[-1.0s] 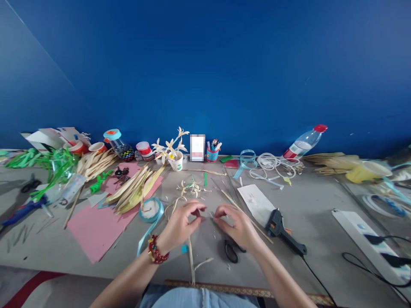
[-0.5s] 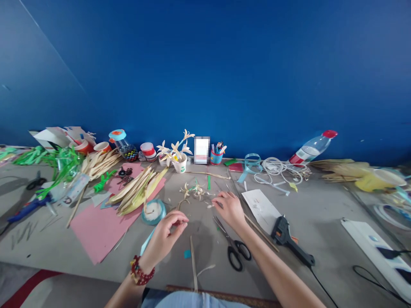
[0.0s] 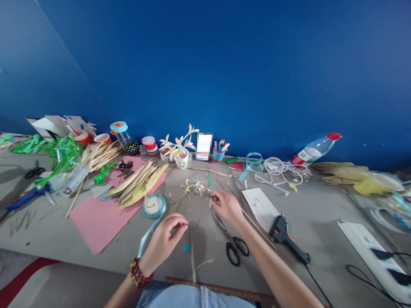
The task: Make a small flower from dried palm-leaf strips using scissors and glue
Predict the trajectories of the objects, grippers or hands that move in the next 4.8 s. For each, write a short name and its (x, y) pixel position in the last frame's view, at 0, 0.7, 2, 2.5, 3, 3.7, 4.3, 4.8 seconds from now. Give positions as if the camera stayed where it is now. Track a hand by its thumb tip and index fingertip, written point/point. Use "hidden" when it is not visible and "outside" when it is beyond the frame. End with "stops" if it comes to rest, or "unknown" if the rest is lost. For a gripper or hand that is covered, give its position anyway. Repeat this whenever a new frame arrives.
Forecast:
pale palm-leaf strip: (193, 256) (193, 256) hidden (171, 224) (130, 245) (216, 240) stops
left hand: (185, 225)/(187, 228) (186, 225)/(189, 229) (187, 229)/(194, 233) (151, 205)/(157, 205) (114, 219)/(117, 212) (199, 233)/(204, 235) (222, 194)/(222, 198) (217, 186)/(216, 191)
right hand: (215, 201)/(212, 200) (217, 196)/(216, 198) (211, 229)/(207, 230) (218, 200)/(214, 202) (225, 191)/(222, 193) (234, 191)/(230, 195) (236, 183)/(233, 186) unknown

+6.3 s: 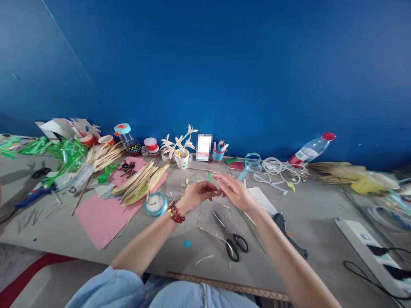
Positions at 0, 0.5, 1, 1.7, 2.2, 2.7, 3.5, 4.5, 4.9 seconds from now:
black-handled scissors: (229, 235) (229, 235) (229, 235) (229, 235) (229, 235) (229, 235) (229, 235) (245, 235) (236, 236)
pale palm-leaf strip: (212, 234) (212, 234) (213, 234) (222, 221) (214, 223) (216, 222) (222, 207) (217, 204) (222, 205)
left hand: (216, 194)/(218, 193) (210, 191)/(217, 187) (201, 213)/(204, 216) (219, 228)/(214, 234) (210, 218)/(210, 232) (216, 213)/(214, 220) (218, 223)/(215, 228) (213, 219)/(211, 224) (219, 223)/(216, 229)
right hand: (221, 181)/(213, 176) (232, 189)/(228, 185) (221, 234)/(221, 232) (235, 223)/(230, 214) (227, 221)/(223, 221) (223, 220)/(219, 230) (227, 220)/(224, 224) (246, 247)/(244, 248) (236, 252)/(234, 257)

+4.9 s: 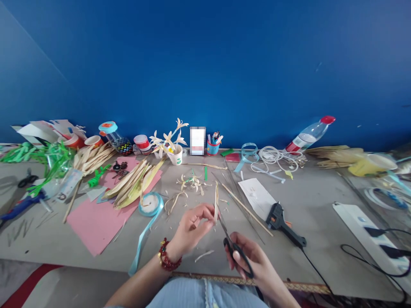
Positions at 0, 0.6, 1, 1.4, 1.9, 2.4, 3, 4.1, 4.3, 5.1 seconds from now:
black-handled scissors: (229, 241) (237, 240) (237, 239) (236, 237) (237, 239) (238, 241) (249, 226) (221, 232) (218, 239) (217, 240)
pale palm-leaf strip: (216, 203) (222, 204) (223, 205) (221, 205) (224, 207) (225, 209) (225, 231) (206, 215) stops
left hand: (214, 221)/(212, 228) (220, 224)/(219, 230) (220, 224)/(219, 230) (221, 224)/(219, 230) (222, 225)/(219, 231) (222, 225)/(217, 232) (218, 235)/(220, 240) (209, 220)/(206, 222) stops
right hand: (233, 250)/(232, 253) (234, 248)/(234, 253) (234, 249)/(236, 253) (233, 249)/(235, 253) (233, 248)/(237, 254) (235, 249)/(238, 257) (233, 239)/(236, 235) (221, 247)/(225, 243) (222, 258)/(224, 255) (223, 257)/(225, 255)

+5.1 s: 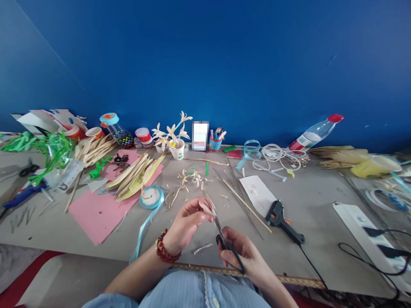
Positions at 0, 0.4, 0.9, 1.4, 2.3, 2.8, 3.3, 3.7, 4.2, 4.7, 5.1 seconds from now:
black-handled scissors: (222, 234) (222, 234) (223, 235) (225, 238) (241, 218) (227, 229) (225, 233) (225, 233) (225, 234) (226, 233) (236, 229)
pale palm-leaf strip: (207, 209) (208, 209) (207, 209) (208, 210) (219, 217) (215, 208) (215, 209) (216, 211) (216, 210) (217, 211) (217, 219)
left hand: (210, 216)/(208, 216) (211, 216)/(208, 216) (211, 216)/(209, 216) (212, 216)/(211, 218) (221, 220)/(218, 222) (217, 213)/(214, 218) (217, 213)/(214, 218) (218, 214)/(215, 218) (218, 215)/(215, 220) (219, 216)/(215, 220) (218, 219)/(215, 223)
right hand: (223, 251)/(225, 248) (225, 252)/(226, 249) (225, 249)/(228, 248) (223, 250)/(231, 252) (221, 226)/(233, 221) (225, 239)/(226, 240) (226, 247)/(229, 247) (226, 245)/(229, 246) (225, 246)/(230, 247) (225, 246)/(231, 248) (230, 237)/(235, 238)

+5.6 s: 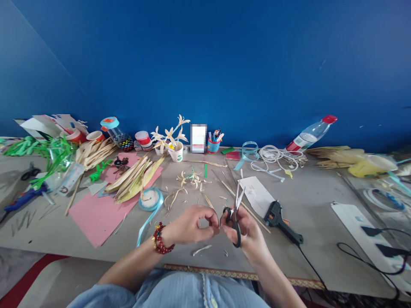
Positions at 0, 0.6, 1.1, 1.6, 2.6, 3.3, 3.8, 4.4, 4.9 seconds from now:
black-handled scissors: (235, 216) (240, 213) (230, 220) (223, 229) (223, 230) (232, 230) (237, 226) (232, 227) (231, 223)
pale palm-leaf strip: (218, 224) (217, 215) (212, 207) (210, 203) (210, 204) (210, 206) (210, 208) (214, 213) (218, 225)
left hand: (215, 230)/(217, 233) (219, 217)/(216, 219) (212, 209)/(210, 213) (212, 207)/(212, 211) (212, 208)/(210, 210) (211, 207)/(208, 212) (211, 209)/(209, 211) (212, 214)/(210, 218) (215, 227)/(212, 231)
right hand: (220, 228)/(227, 218) (225, 220)/(233, 214) (225, 230)/(226, 229) (223, 242)/(225, 242) (223, 242)/(228, 243) (225, 238)/(236, 240) (242, 235)/(246, 231) (234, 232)/(238, 232) (224, 219)/(224, 225)

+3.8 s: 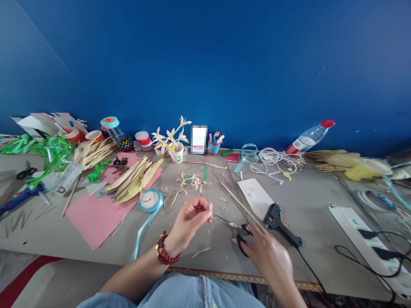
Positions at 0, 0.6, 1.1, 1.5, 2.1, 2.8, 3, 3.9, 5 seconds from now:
pale palm-leaf strip: (211, 210) (214, 215) (218, 228) (217, 218) (221, 218) (221, 223) (218, 223) (214, 219) (214, 220)
long wooden stick: (244, 207) (244, 207) (244, 207) (242, 206) (221, 215) (216, 225) (215, 224) (237, 222) (220, 221)
left hand: (212, 211)/(209, 213) (213, 217)/(211, 220) (215, 230)/(212, 233) (212, 221)/(209, 226) (215, 220)/(214, 224) (211, 226)/(214, 231) (210, 228)/(213, 233) (208, 221)/(205, 226) (209, 222)/(207, 225)
right hand: (242, 237)/(245, 234) (234, 234)/(238, 234) (225, 222)/(224, 228) (248, 207)/(249, 211) (231, 221)/(227, 228) (217, 226)/(223, 249) (217, 226)/(226, 251) (237, 220)/(239, 245) (225, 223)/(229, 248)

